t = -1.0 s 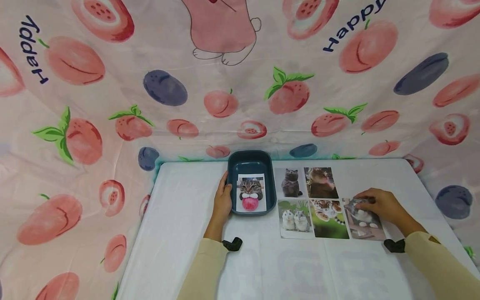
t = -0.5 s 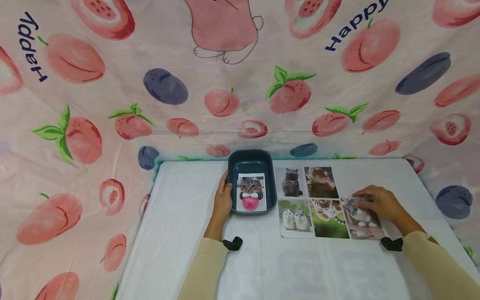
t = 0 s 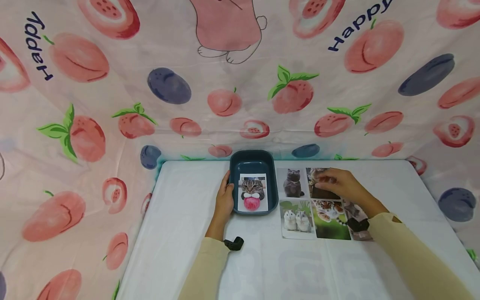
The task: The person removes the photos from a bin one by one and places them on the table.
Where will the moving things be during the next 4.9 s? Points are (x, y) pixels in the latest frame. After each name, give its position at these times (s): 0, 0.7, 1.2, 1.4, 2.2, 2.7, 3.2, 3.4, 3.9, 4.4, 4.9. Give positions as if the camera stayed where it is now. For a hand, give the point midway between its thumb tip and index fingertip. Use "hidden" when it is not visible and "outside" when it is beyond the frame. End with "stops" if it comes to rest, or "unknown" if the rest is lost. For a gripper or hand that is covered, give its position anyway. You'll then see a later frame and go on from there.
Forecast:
photo of tabby cat with pink ball: (253, 193) (253, 193) (253, 193) (253, 193) (250, 191) (274, 184) (320, 186) (336, 183) (357, 181) (356, 181) (352, 181)
right hand: (316, 182) (249, 173) (247, 181) (247, 182) (248, 177) (275, 168) (317, 170) (334, 167) (356, 166) (354, 169) (351, 170)

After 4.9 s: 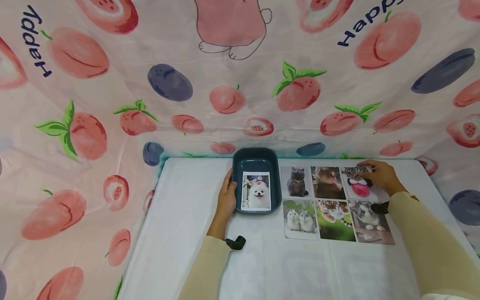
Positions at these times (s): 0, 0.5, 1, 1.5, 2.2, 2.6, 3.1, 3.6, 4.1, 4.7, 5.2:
white dog photo: (257, 191) (257, 191) (257, 191) (257, 191) (255, 192) (254, 190) (254, 187) (282, 182) (327, 188) (377, 200) (408, 216)
right hand: (358, 170) (358, 168) (316, 152) (258, 165) (247, 172) (250, 173) (251, 170) (278, 161) (325, 168) (372, 178) (395, 194)

